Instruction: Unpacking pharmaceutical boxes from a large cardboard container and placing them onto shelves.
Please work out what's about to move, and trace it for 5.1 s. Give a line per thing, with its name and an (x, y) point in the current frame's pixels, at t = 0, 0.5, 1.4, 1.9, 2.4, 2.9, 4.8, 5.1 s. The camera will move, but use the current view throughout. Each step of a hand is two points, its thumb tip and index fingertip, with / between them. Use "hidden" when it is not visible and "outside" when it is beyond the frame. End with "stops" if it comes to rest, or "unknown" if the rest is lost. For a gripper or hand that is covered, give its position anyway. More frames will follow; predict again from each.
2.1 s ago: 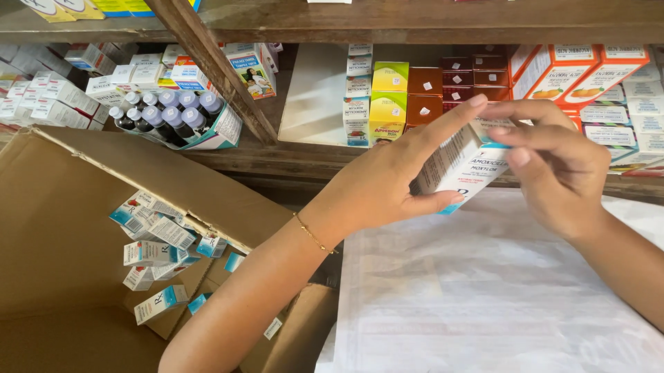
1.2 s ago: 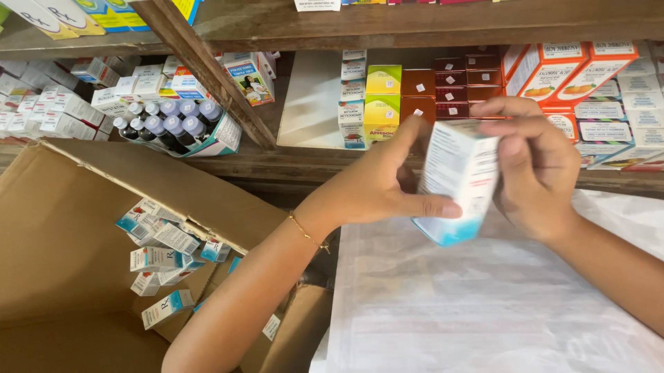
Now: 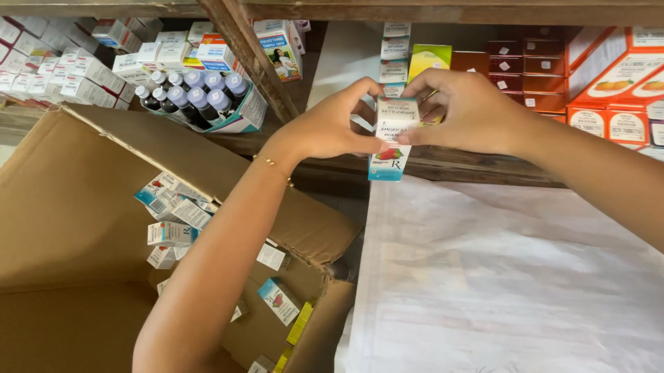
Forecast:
white and blue amoxicillin box: (393, 137) (388, 130) (394, 119) (396, 111) (395, 112) (394, 112) (404, 97) (404, 97)
white and blue amoxicillin box: hidden hidden hidden hidden hidden hidden (167, 235) (226, 225)
left hand: (387, 150)/(385, 98) (376, 140)/(378, 106) (377, 126)/(382, 93) (375, 112)/(384, 84) (385, 108)/(391, 87) (380, 116)/(395, 81) (153, 253)/(159, 236) unknown
right hand: (406, 141)/(406, 100) (397, 143)/(392, 105) (401, 130)/(397, 94) (399, 121)/(402, 86) (409, 115)/(417, 89) (404, 108)/(414, 82) (400, 323)/(362, 281) (466, 279)/(455, 201)

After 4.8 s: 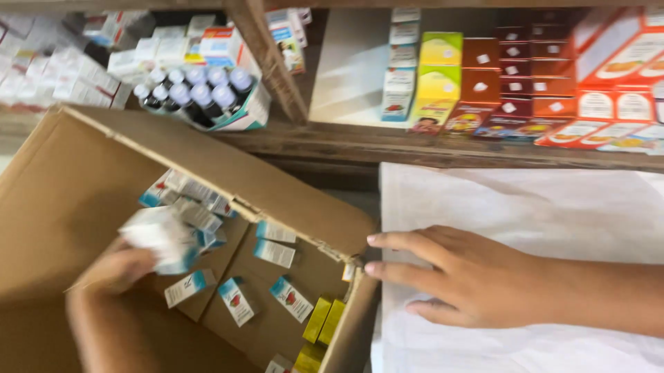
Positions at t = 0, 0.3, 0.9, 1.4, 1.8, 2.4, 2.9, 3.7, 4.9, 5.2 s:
white and blue amoxicillin box: (161, 238) (223, 225) (553, 153) (531, 158) (527, 162) (530, 172) (522, 169) (523, 168) (572, 218) (562, 223)
right hand: (415, 313)/(374, 273) (484, 265)/(470, 185) (576, 189)/(593, 119) (581, 186)/(576, 142) (570, 197)/(569, 146) (604, 172)/(581, 133) (565, 199)/(567, 117) (568, 194)/(559, 108) (609, 131)/(625, 111) (602, 135)/(616, 123)

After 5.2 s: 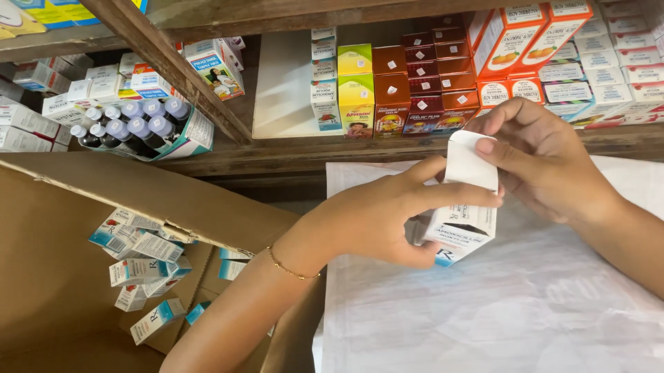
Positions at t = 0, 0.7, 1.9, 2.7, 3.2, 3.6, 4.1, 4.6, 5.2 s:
left hand: (430, 253)/(494, 194) (429, 256)/(468, 195) (455, 258)/(445, 175) (457, 255)/(444, 166) (456, 254)/(443, 161) (461, 251)/(445, 144) (459, 252)/(448, 153) (458, 248)/(460, 188) (461, 240)/(448, 168)
right hand: (484, 142)/(493, 131) (483, 183)/(473, 165) (496, 200)/(476, 174) (524, 158)/(489, 139) (498, 157)/(492, 122) (486, 180)/(477, 143) (509, 205)/(488, 183) (512, 197)/(497, 134) (494, 193)/(468, 167)

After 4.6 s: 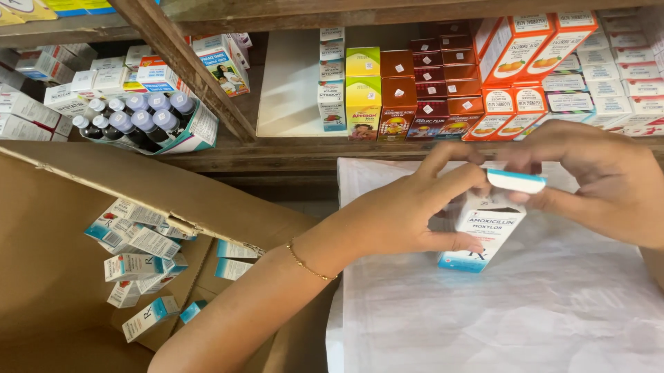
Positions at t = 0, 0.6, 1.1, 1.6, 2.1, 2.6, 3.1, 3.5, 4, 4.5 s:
white and blue amoxicillin box: (481, 230) (475, 228) (472, 231) (450, 223) (440, 226) (406, 199) (333, 138) (335, 124) (338, 120) (338, 113)
left hand: (474, 255)/(477, 195) (475, 247)/(465, 175) (477, 246)/(464, 172) (469, 266)/(478, 155) (441, 216)/(444, 191) (401, 202)/(402, 172) (326, 146)/(326, 113) (332, 136)/(330, 103) (336, 129)/(334, 100) (338, 122)/(342, 84)
right hand: (528, 206)/(516, 143) (509, 202)/(484, 174) (497, 202)/(474, 181) (496, 221)/(474, 203) (477, 211)/(449, 173) (432, 204)/(415, 157) (347, 145)/(343, 108) (347, 137)/(344, 104) (353, 130)/(349, 99) (353, 121)/(351, 94)

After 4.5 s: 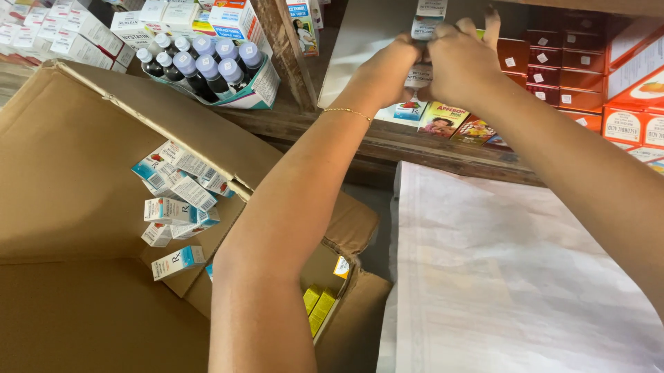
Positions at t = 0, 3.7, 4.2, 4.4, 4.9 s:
white and blue amoxicillin box: hidden (599, 158) (548, 163) (544, 171) (523, 170)
left hand: (407, 99)/(424, 55) (623, 248)/(609, 127) (510, 191)/(560, 114) (503, 168)/(559, 126) (481, 205)/(526, 128)
right hand: (425, 101)/(430, 69) (558, 172)/(572, 96) unknown

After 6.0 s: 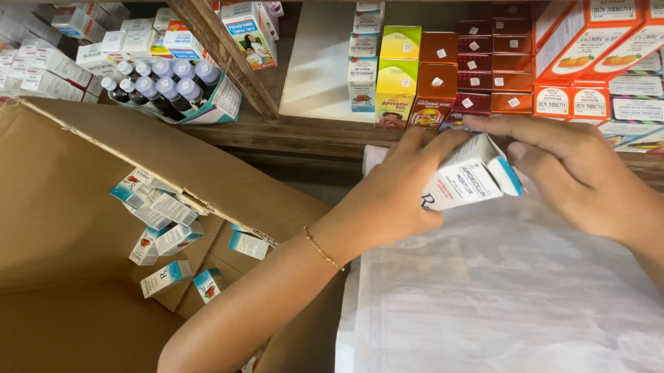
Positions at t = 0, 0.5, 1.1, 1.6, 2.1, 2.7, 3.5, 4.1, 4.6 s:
white and blue amoxicillin box: (465, 176) (476, 165) (495, 178) (473, 147) (464, 168) (448, 167) (455, 164) (454, 149) (463, 149)
left hand: (439, 213)/(463, 131) (457, 198)/(488, 118) (450, 188)/(523, 178) (442, 169)/(511, 109) (430, 171)/(517, 137) (438, 200)/(453, 125) (453, 205)/(457, 116) (473, 189)/(451, 68) (472, 191)/(462, 106)
right hand: (520, 153)/(479, 122) (532, 124)/(540, 65) (534, 129)/(543, 99) (536, 203)/(561, 176) (503, 182)/(508, 159) (583, 103)/(574, 79) (524, 127)/(521, 108) (518, 135)/(572, 102) (497, 155)/(563, 96)

